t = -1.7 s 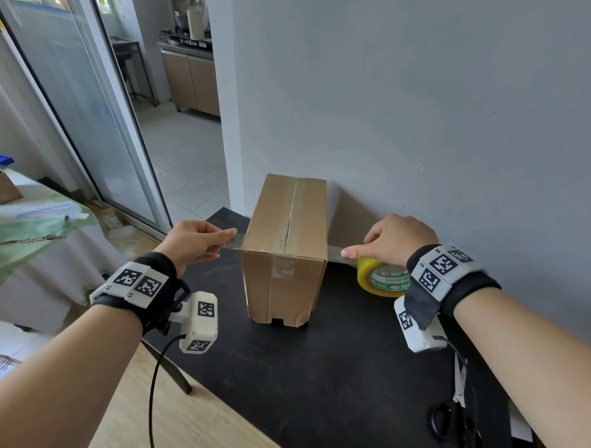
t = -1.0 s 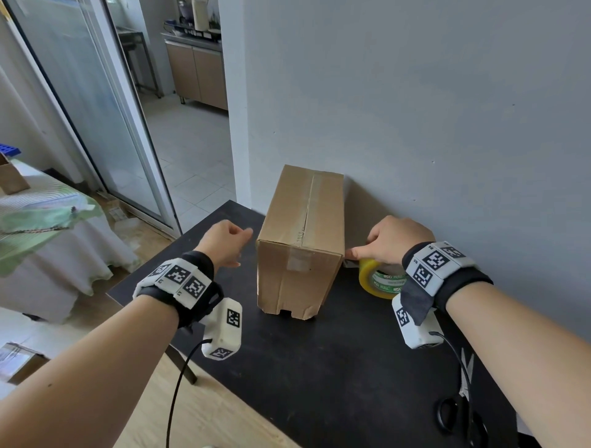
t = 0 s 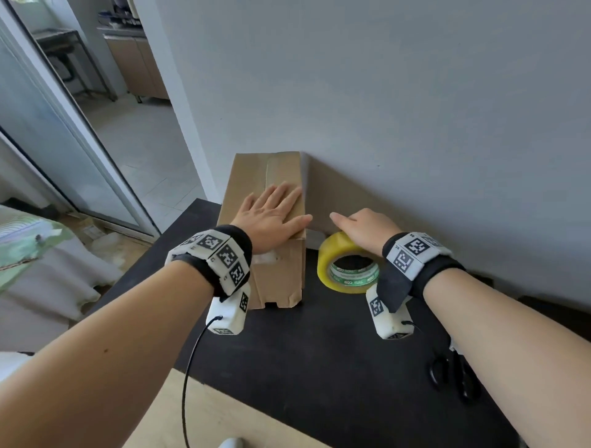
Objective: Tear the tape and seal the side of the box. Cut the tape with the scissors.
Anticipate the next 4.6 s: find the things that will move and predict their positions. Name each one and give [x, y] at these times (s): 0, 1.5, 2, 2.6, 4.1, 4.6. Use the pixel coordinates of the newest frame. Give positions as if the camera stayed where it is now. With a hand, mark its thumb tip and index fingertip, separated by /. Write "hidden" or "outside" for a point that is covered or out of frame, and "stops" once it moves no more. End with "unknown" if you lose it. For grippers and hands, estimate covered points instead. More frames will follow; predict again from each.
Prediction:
yellow packing tape roll: [350, 263] [337, 273] [337, 273] [336, 275] [367, 246] [369, 223]
left hand: [309, 218]/[299, 187] [309, 239]/[300, 184] [307, 229]/[300, 185] [308, 236]/[302, 187] [355, 242]/[349, 230] [354, 216]/[346, 214]
right hand: [330, 213]/[350, 243] [336, 232]/[345, 260] [330, 263]/[344, 257] [350, 285]/[358, 267] [371, 234]/[377, 205] [457, 306]/[453, 302]

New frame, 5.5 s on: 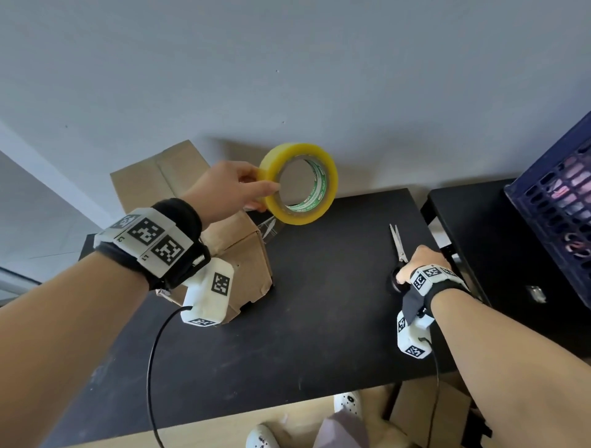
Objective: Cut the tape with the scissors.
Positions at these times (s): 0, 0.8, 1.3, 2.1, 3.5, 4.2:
yellow packing tape roll: [298, 184] [296, 186] [295, 184] [290, 179] [358, 248] [356, 264]
black-handled scissors: [403, 260] [372, 277] [307, 289] [292, 266] [408, 255] [421, 275]
left hand: [280, 182]/[274, 183] [280, 184]/[271, 189] [279, 182]/[270, 187] [277, 181]/[267, 187] [346, 236]/[340, 244] [306, 186]/[314, 186]
right hand: [401, 279]/[414, 266] [357, 265]/[373, 262] [309, 264]/[329, 264] [292, 257]/[320, 260] [409, 270]/[406, 268] [331, 206]/[322, 207]

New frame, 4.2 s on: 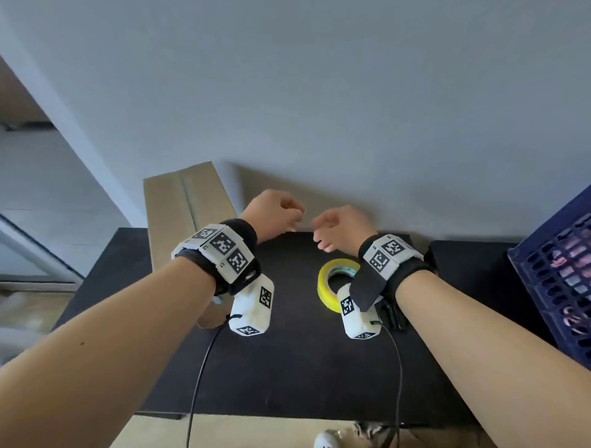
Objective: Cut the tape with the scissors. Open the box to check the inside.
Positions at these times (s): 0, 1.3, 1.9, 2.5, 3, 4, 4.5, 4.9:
brown cardboard box: [191, 238] [191, 238] [199, 252] [193, 255] [202, 283] [184, 252] [199, 224] [206, 236]
left hand: [297, 212]/[305, 214] [178, 269]/[167, 214] [160, 254]/[145, 217] [141, 234]/[128, 193] [141, 248]/[142, 208] [130, 214]/[148, 225] [125, 236]/[122, 219] [131, 228]/[140, 223]
right hand: [319, 234]/[311, 233] [200, 258]/[201, 230] [215, 244]/[234, 211] [202, 218]/[213, 211] [184, 262]/[197, 209] [203, 195]/[214, 218] [255, 198]/[252, 220] [259, 219]/[256, 225]

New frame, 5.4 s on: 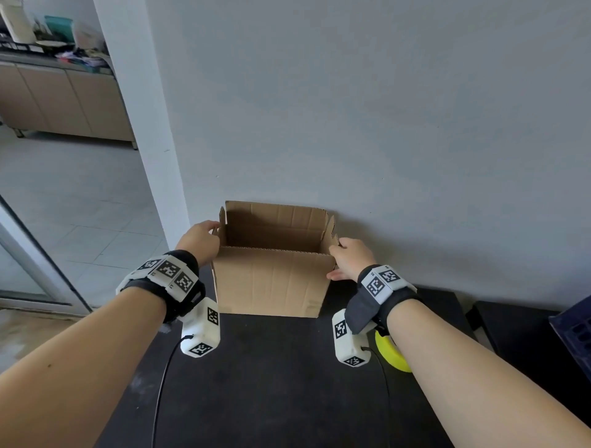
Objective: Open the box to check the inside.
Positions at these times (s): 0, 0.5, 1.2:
brown cardboard box: [274, 260] [274, 254] [280, 248]
left hand: [211, 238]/[218, 223] [233, 200]/[218, 195] [405, 268]/[403, 268]
right hand: [332, 248]/[333, 255] [340, 232]/[342, 242] [469, 332]/[466, 330]

